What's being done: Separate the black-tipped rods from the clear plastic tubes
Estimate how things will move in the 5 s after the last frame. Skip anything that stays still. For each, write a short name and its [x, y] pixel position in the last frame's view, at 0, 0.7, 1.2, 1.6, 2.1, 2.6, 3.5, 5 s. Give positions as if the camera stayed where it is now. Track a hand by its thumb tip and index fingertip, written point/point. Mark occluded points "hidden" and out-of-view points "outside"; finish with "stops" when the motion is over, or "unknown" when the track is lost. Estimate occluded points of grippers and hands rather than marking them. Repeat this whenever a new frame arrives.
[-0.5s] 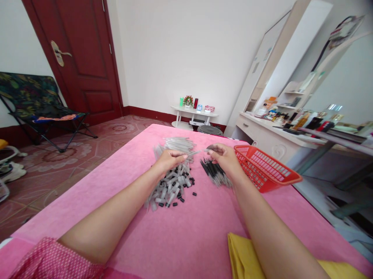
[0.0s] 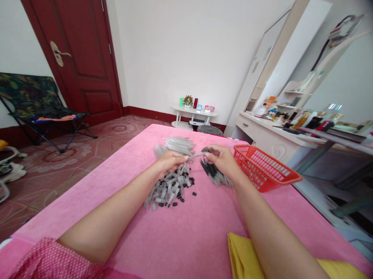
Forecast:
clear plastic pen tube: [191, 157] [195, 157] [196, 154] [239, 134] [257, 156] hidden hidden hidden
clear plastic pen tube: hidden hidden hidden hidden hidden hidden [154, 152] [173, 149]
left hand: [191, 157]/[188, 165] [189, 158]/[191, 157] [193, 154]/[193, 160] [159, 143]/[161, 148] [156, 147]/[157, 150] [162, 151]/[160, 151] [157, 156]/[154, 150] [173, 147]/[173, 146]
right hand: [204, 154]/[203, 153] [203, 156]/[205, 159] [205, 146]/[205, 151] [255, 136]/[251, 135] [265, 154]/[265, 155] [233, 148]/[232, 148] [207, 166]/[207, 167] [195, 169]/[195, 174]

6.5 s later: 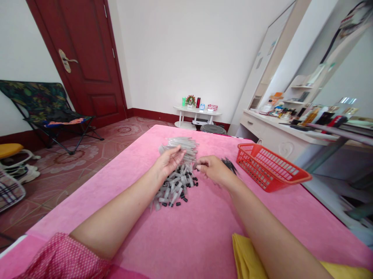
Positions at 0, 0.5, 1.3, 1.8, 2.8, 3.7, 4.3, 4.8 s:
clear plastic pen tube: [181, 153] [188, 155] [191, 155] [190, 155] [189, 155] [183, 142] [193, 154] [197, 155]
clear pen cap: hidden hidden hidden hidden hidden [194, 171] [215, 152] [211, 154]
left hand: [180, 148]/[180, 147] [188, 151]/[187, 151] [194, 153]/[191, 151] [193, 153]/[190, 152] [194, 154]/[191, 152] [184, 148]/[185, 145] [192, 152]/[184, 160] [194, 155]/[191, 161]
right hand: [198, 168]/[196, 172] [198, 157]/[200, 154] [200, 152]/[198, 160] [196, 156]/[198, 161] [196, 154]/[197, 162] [196, 175]/[197, 176] [214, 153]/[213, 150] [210, 155]/[209, 152]

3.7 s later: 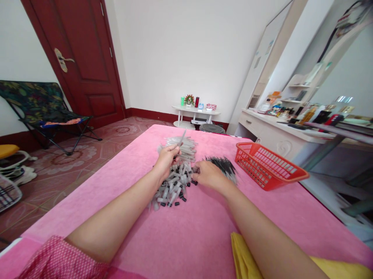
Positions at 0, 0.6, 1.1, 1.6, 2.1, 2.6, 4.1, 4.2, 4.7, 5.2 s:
clear plastic pen tube: [181, 141] [191, 153] [196, 155] [196, 155] [198, 163] [262, 145] hidden hidden hidden hidden
clear plastic pen tube: hidden hidden hidden hidden hidden hidden [163, 152] [163, 152] [173, 151] [180, 156]
black-tipped refill rod: hidden hidden hidden hidden hidden hidden hidden [206, 167] [197, 159] [195, 163]
clear pen cap: [193, 170] [213, 151] [209, 153] hidden hidden hidden hidden hidden hidden hidden
left hand: [182, 147]/[184, 145] [190, 152]/[182, 160] [192, 154]/[189, 160] [191, 155]/[192, 158] [195, 163]/[199, 161] [182, 150]/[185, 145] [162, 157]/[165, 156] [163, 156]/[165, 154] [172, 154]/[175, 153] [176, 156]/[180, 155]
right hand: [194, 175]/[195, 175] [212, 152]/[211, 150] [209, 154]/[207, 151] [207, 156]/[207, 156] [205, 167]/[203, 168] [262, 146]/[264, 144] [209, 168]/[209, 168] [210, 171]/[211, 170] [206, 166]/[203, 166] [205, 165]/[202, 166]

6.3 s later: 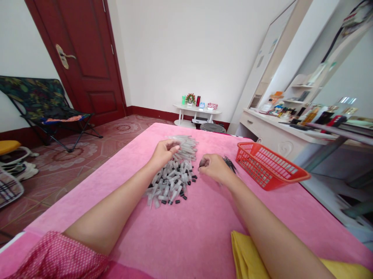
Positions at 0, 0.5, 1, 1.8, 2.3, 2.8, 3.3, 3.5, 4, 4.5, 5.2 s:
clear plastic pen tube: [175, 145] [186, 156] [191, 158] [190, 158] [190, 157] [191, 158] [191, 158] [191, 158] [191, 159] [171, 140] [177, 146]
clear pen cap: hidden hidden hidden hidden hidden hidden hidden hidden hidden [186, 173] [194, 156]
small black end plug: [199, 168] [203, 154] [201, 157] [201, 157] [200, 157] hidden hidden hidden hidden [164, 129] [164, 137]
left hand: [181, 148]/[182, 144] [189, 158]/[193, 155] [190, 159]/[196, 156] [190, 160]/[196, 157] [190, 158]/[196, 156] [190, 159]/[197, 157] [189, 158]/[196, 156] [190, 159]/[196, 156] [189, 160]/[198, 158] [174, 138]/[172, 135] [176, 141]/[175, 140]
right hand: [202, 169]/[200, 169] [205, 156]/[201, 152] [203, 158]/[200, 155] [202, 159]/[200, 158] [200, 156]/[201, 159] [201, 154]/[203, 163] [199, 156]/[202, 163] [200, 155]/[202, 162] [200, 153]/[201, 165] [184, 181]/[184, 174] [195, 160]/[193, 154]

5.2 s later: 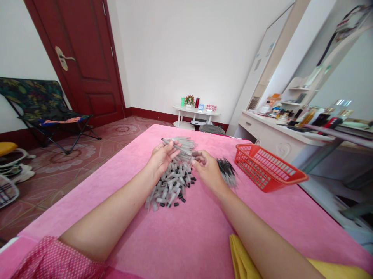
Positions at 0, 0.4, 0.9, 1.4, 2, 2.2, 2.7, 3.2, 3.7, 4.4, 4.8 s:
clear plastic pen tube: [176, 148] [175, 147] [179, 149] [180, 150] [182, 152] [182, 152] [184, 151] [259, 146] hidden hidden hidden
left hand: [174, 143]/[174, 142] [173, 143]/[172, 142] [173, 143]/[172, 142] [175, 144]/[175, 143] [178, 147]/[176, 146] [180, 147]/[176, 145] [189, 149]/[185, 145] [183, 149]/[182, 147] [172, 147]/[172, 144] [153, 159]/[162, 155] [156, 159]/[161, 158]
right hand: [194, 162]/[192, 156] [194, 161]/[194, 155] [196, 157]/[199, 155] [195, 159]/[197, 156] [199, 159]/[196, 158] [199, 159]/[197, 158] [193, 168]/[196, 174] [257, 152]/[261, 151] [258, 152]/[261, 148] [221, 156]/[220, 157] [212, 173]/[213, 173]

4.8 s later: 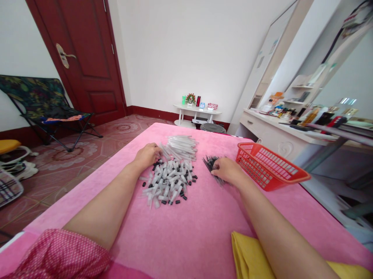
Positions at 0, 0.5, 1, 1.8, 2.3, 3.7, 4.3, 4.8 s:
clear plastic pen tube: hidden [158, 154] [164, 148] [179, 151] [178, 137] [191, 157] stops
black-tipped refill rod: hidden [210, 165] [202, 153] [196, 154] hidden hidden hidden hidden
left hand: [157, 157]/[162, 156] [157, 158]/[161, 157] [161, 149]/[165, 148] [175, 151]/[180, 151] [180, 143]/[180, 140] [186, 159]/[192, 158] stops
right hand: [214, 172]/[214, 172] [214, 174]/[214, 173] [211, 162]/[209, 163] [208, 157]/[206, 157] [197, 177]/[195, 177] [205, 158]/[203, 155] [203, 155]/[204, 158] [203, 154]/[205, 163]

